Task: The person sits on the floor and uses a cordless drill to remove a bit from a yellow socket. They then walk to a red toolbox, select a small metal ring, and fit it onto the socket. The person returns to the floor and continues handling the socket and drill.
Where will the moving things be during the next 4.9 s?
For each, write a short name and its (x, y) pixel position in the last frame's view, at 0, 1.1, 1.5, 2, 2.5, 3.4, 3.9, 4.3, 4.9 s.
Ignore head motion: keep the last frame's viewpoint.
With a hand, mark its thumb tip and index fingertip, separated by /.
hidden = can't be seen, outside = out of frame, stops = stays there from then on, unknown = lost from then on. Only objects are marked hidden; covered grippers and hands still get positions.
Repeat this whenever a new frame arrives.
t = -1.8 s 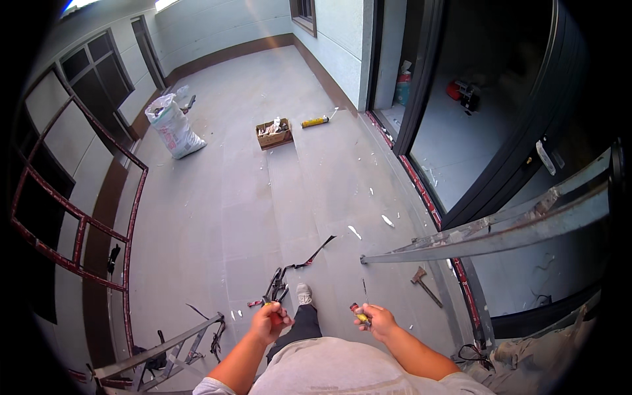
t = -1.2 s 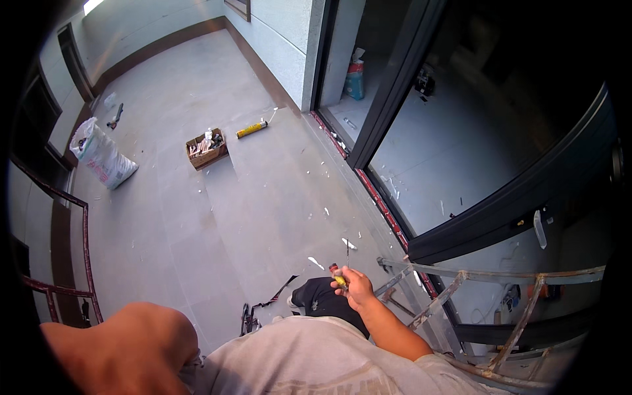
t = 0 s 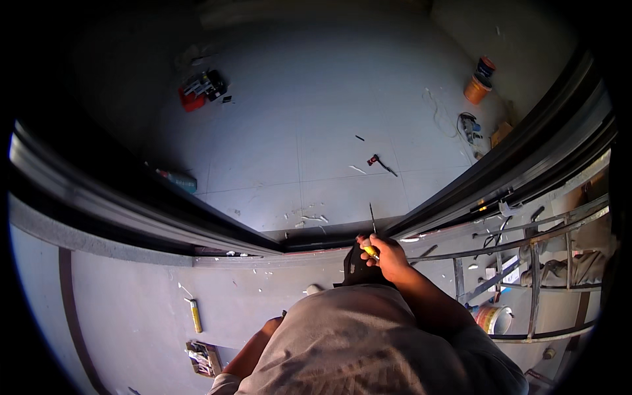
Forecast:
red and yellow socket tool: (368, 249) (342, 95) (300, 49) (274, 42) (246, 44) (222, 73) hidden hidden hidden
thin screwdriver: (373, 223) (341, 86) (302, 41) (277, 35) (244, 41) (221, 70) hidden hidden hidden
left hand: (284, 321)/(284, 319) (275, 170)/(270, 173) (251, 172)/(250, 173) (210, 105)/(212, 108) (222, 95)/(221, 96) (225, 76)/(227, 79) stops
right hand: (372, 235)/(361, 242) (341, 90)/(339, 94) (305, 43)/(299, 48) (279, 37)/(275, 41) (245, 42)/(244, 45) (221, 72)/(221, 74) (202, 76)/(203, 79) (209, 86)/(211, 85) (209, 81)/(206, 81)

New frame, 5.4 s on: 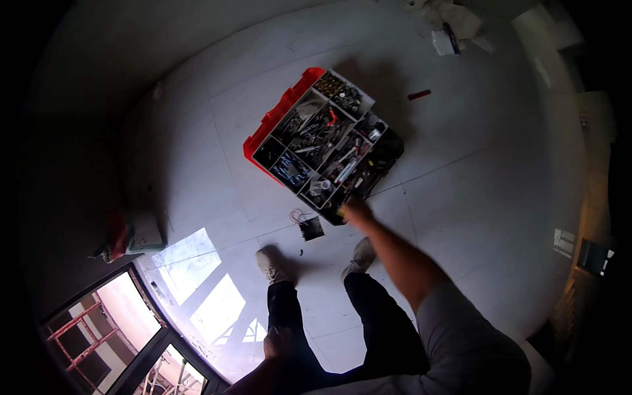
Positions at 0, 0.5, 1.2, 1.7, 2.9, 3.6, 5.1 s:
red and yellow socket tool: hidden (312, 279) (262, 267) (285, 269) (284, 290) stops
yellow end cap: (342, 211) hidden hidden hidden (270, 320) hidden (274, 316)
left hand: (287, 330)/(283, 333) (296, 272)/(313, 275) (268, 262)/(267, 269) (282, 281)/(278, 277) (262, 296)/(269, 280) (270, 300)/(267, 281) (270, 294)/(262, 275)
right hand: (343, 216)/(344, 213) (311, 289)/(310, 278) (285, 276)/(281, 272) (287, 273)/(288, 267) (292, 292)/(284, 282) (290, 285)/(292, 275) (293, 294)/(297, 282)

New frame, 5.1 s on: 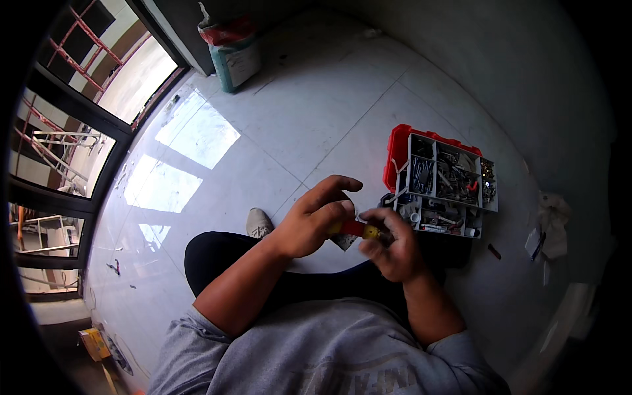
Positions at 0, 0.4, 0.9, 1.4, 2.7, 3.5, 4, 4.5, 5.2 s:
red and yellow socket tool: (359, 229) (352, 230) (352, 230) (350, 228) (368, 230) (372, 224) (374, 219) (384, 225) (375, 228)
yellow end cap: (335, 227) (335, 228) hidden hidden hidden hidden (351, 230) (360, 224) (353, 228)
left hand: (347, 207)/(358, 186) (347, 206)/(358, 186) (350, 209)/(360, 186) (348, 204)/(353, 192) (374, 235)/(365, 223) (362, 243)/(356, 233) (361, 201)/(366, 220) (373, 236)/(374, 211) (373, 238)/(374, 227)
right hand: (362, 238)/(367, 236) (361, 238)/(365, 236) (366, 234)/(366, 242) (360, 232)/(360, 231) (353, 242)/(353, 243) (343, 257)/(344, 255) (390, 224)/(384, 207) (403, 235)/(397, 212) (385, 240)/(392, 208)

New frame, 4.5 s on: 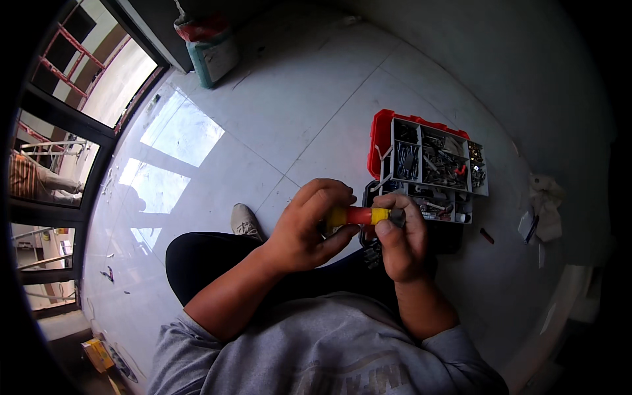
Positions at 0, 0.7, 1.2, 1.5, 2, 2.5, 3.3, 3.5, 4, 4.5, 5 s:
red and yellow socket tool: (362, 215) (353, 219) (352, 219) (350, 220) (351, 223) (324, 219) (324, 205) (348, 204) (362, 205) (346, 206) (352, 208)
yellow end cap: (337, 216) (330, 221) hidden hidden hidden (319, 239) (319, 231) (341, 234) hidden hidden hidden
roll of black tape: hidden hidden hidden hidden hidden hidden (442, 238) (438, 237) (415, 210) (386, 210) (385, 220)
left hand: (352, 228)/(351, 201) (352, 230)/(353, 218) (344, 229)/(350, 220) (343, 228)/(348, 217) (345, 230)/(341, 225) (326, 211)/(327, 212) (328, 211)/(327, 208) (351, 216)/(349, 211) (383, 227)/(376, 222) (369, 225)/(371, 220) (373, 234)/(373, 219)
right hand: (384, 225)/(377, 201) (366, 231)/(371, 196) (365, 228)/(367, 194) (362, 228)/(364, 200) (362, 233)/(368, 191) (441, 236)/(441, 234) (442, 245)/(439, 239) (443, 250)/(436, 232) (441, 219)/(412, 208) (394, 226)/(388, 218) (391, 239)/(395, 216)

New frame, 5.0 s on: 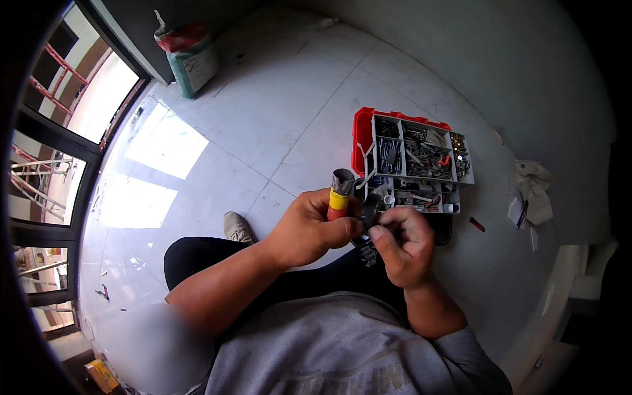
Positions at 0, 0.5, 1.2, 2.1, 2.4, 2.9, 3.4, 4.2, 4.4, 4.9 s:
red and yellow socket tool: (338, 202) (336, 197) (336, 198) (344, 208) (335, 190) (348, 193) (348, 190) (360, 213) (362, 198) (352, 198)
yellow end cap: hidden (335, 236) hidden hidden (325, 229) hidden hidden hidden (340, 214) (331, 207)
roll of black tape: (371, 212) (375, 216) (373, 221) (369, 225) (381, 208) (357, 213) (355, 216) (359, 232) (369, 221) (362, 227)
left hand: (360, 227)/(359, 213) (352, 216)/(357, 209) (352, 220)/(359, 210) (346, 232)/(346, 231) (334, 212)/(343, 199) (337, 217)/(336, 212) (344, 207)/(340, 205) (347, 219)/(347, 206) (346, 220)/(357, 191) (354, 209)/(352, 195)
right hand: (379, 231)/(381, 208) (389, 209)/(379, 213) (390, 219)/(374, 212) (374, 237)/(381, 237) (393, 219)/(388, 221) (371, 224)/(363, 222) (366, 218)/(357, 219) (367, 224)/(365, 196) (375, 204)/(373, 184) (368, 202)/(371, 169)

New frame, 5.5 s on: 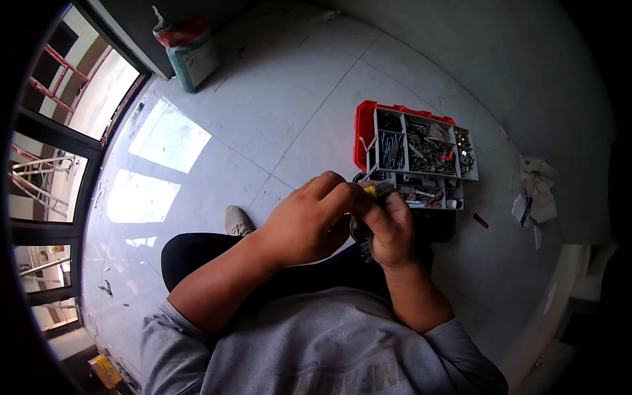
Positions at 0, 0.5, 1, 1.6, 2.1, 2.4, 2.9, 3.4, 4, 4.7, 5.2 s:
yellow end cap: hidden hidden hidden hidden (336, 205) (336, 205) (336, 205) (334, 202) (331, 221) (334, 213) (336, 208)
left hand: (344, 222)/(358, 194) (341, 201)/(337, 187) (346, 213)/(352, 186) (337, 191)/(343, 197) (346, 212)/(341, 189) (341, 193)/(340, 195) (346, 213)/(339, 189) (348, 212)/(343, 185) (344, 201)/(351, 207) (347, 201)/(348, 199) (346, 214)/(339, 194)
right hand: (364, 208)/(360, 190) (367, 207)/(360, 196) (361, 207)/(355, 195) (366, 197)/(354, 187) (364, 206)/(363, 176) (363, 204)/(361, 178) (369, 202)/(365, 171) (370, 203)/(371, 174) (370, 202)/(383, 157) (375, 201)/(378, 159) (368, 202)/(382, 157)

